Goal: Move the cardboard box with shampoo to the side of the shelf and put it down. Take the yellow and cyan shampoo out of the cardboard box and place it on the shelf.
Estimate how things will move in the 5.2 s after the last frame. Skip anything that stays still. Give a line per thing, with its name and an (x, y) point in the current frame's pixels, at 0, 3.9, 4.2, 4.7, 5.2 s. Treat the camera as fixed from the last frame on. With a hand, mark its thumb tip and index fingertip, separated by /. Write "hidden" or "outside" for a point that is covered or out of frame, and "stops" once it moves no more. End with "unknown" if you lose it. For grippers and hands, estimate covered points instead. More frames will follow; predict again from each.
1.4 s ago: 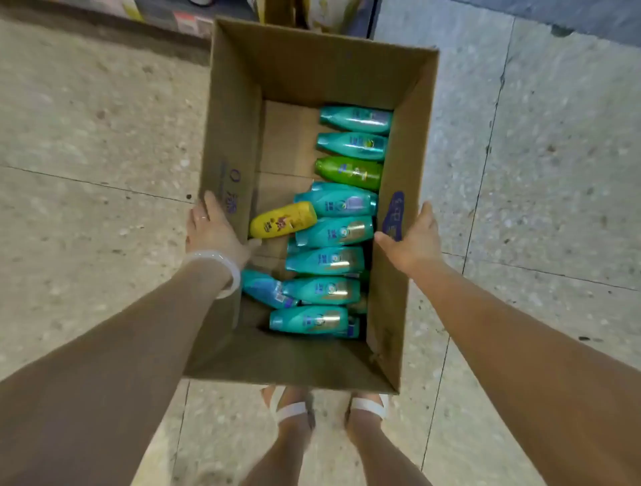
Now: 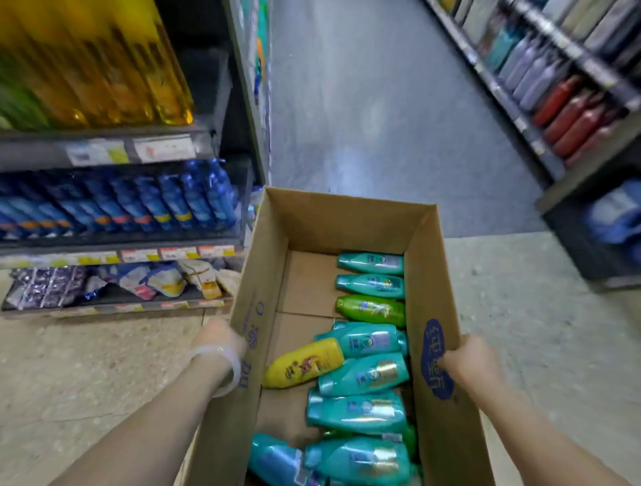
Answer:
open cardboard box: (340, 361) (316, 81) stops
yellow shampoo bottle: (303, 364) (307, 89) stops
cyan shampoo bottle with purple label: (363, 342) (321, 83) stops
cyan shampoo bottle with gold label: (365, 375) (322, 85) stops
cyan shampoo bottle with gold label: (358, 413) (323, 91) stops
cyan shampoo bottle with gold label: (359, 460) (325, 98) stops
left hand: (233, 339)/(235, 346) (299, 55)/(289, 60) (306, 36)/(303, 43) (320, 47)/(317, 55) (322, 89)/(319, 97)
right hand: (443, 357)/(449, 358) (332, 43)/(336, 44) (326, 20)/(327, 24) (318, 33)/(317, 37) (311, 81)/(306, 82)

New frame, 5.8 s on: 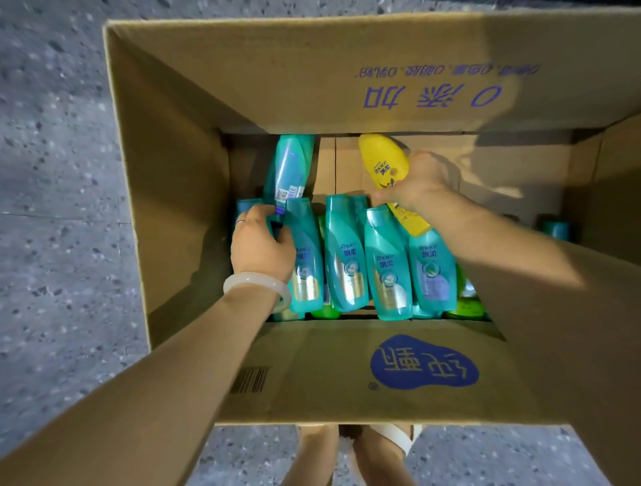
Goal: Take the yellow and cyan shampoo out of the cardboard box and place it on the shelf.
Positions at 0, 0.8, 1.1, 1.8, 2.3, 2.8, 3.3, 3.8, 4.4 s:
yellow shampoo bottle: (394, 182) (494, 260) (471, 251) (513, 254) hidden hidden hidden hidden hidden
cyan shampoo bottle with purple label: (432, 265) (432, 265) (427, 243) (438, 251) hidden hidden hidden hidden hidden
left hand: (279, 221)/(269, 202) (431, 265)/(416, 246) (427, 250)/(415, 238) (468, 252)/(422, 234) unknown
right hand: (369, 192)/(402, 166) (467, 263)/(474, 247) (447, 252)/(458, 240) (488, 256)/(498, 242) unknown

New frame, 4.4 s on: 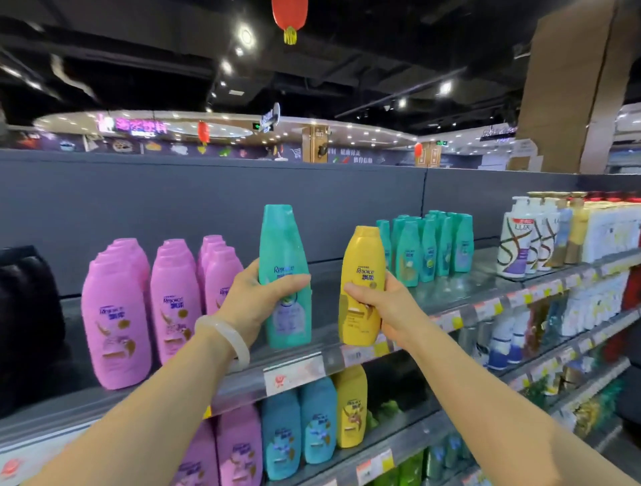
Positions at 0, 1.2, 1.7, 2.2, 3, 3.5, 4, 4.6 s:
yellow shampoo bottle: (362, 287) (306, 282) stops
cyan shampoo bottle with purple label: (284, 278) (285, 270) (383, 247) (415, 263) (474, 250) (487, 245) stops
left hand: (309, 282)/(299, 268) (301, 269)/(289, 258) (391, 242)/(386, 240) (416, 249)/(413, 250) (483, 239)/(459, 242) (494, 240)/(478, 244) (501, 240)/(470, 243) (490, 248)/(467, 249)
right hand: (343, 289)/(351, 274) (289, 296)/(286, 279) (390, 237)/(375, 250) (419, 279)/(417, 256) (476, 264)/(473, 248) (484, 259)/(482, 244) (488, 262)/(487, 245) (484, 259)/(482, 246)

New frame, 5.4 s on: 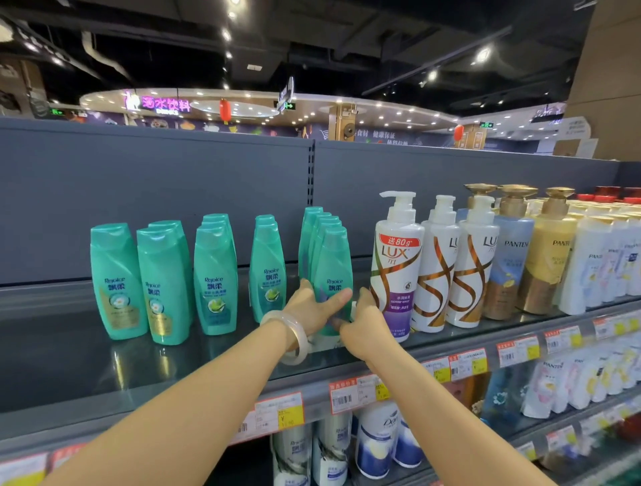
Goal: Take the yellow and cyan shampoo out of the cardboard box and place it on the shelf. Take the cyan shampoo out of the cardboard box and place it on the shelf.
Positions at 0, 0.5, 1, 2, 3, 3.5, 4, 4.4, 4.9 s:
left hand: (350, 290)/(325, 286) (221, 300)/(212, 279) unknown
right hand: (338, 315)/(355, 286) (219, 325)/(239, 283) unknown

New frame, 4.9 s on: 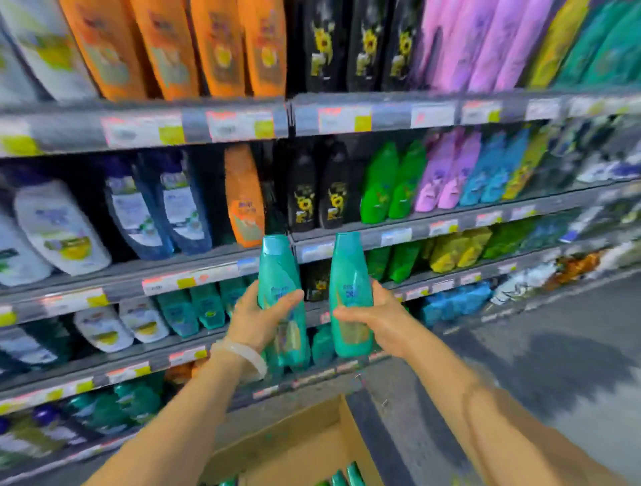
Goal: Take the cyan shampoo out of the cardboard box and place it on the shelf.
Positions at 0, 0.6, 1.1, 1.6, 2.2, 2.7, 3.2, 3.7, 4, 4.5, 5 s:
cyan shampoo bottle with gold label: (352, 296) outside outside outside outside (628, 51) (629, 51) (618, 56) stops
cyan shampoo bottle with gold label: (283, 303) outside outside outside outside outside (633, 28) (616, 44) (612, 44) (610, 44) (605, 46)
left hand: (300, 290)/(292, 284) outside outside outside outside outside (633, 30)/(625, 23) (620, 46)/(604, 38) (614, 48)/(602, 37) (611, 50)/(598, 39) (602, 60)/(591, 49)
right hand: (333, 318)/(339, 288) outside outside outside (640, 47)/outside (619, 66)/(621, 51) (627, 69)/(628, 55) (615, 78)/(617, 63) stops

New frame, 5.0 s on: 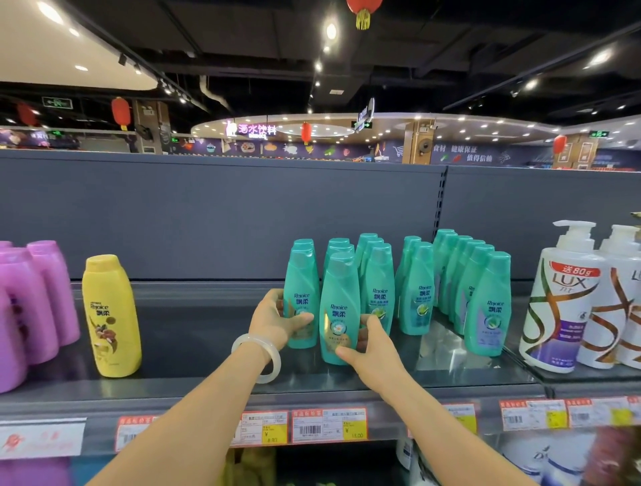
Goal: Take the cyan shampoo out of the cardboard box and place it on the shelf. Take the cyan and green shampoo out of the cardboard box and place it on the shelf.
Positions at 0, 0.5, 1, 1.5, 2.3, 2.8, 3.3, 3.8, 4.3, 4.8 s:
left hand: (312, 314)/(297, 294) (290, 337)/(261, 297) outside unknown
right hand: (336, 348)/(348, 319) (336, 326)/(362, 294) outside unknown

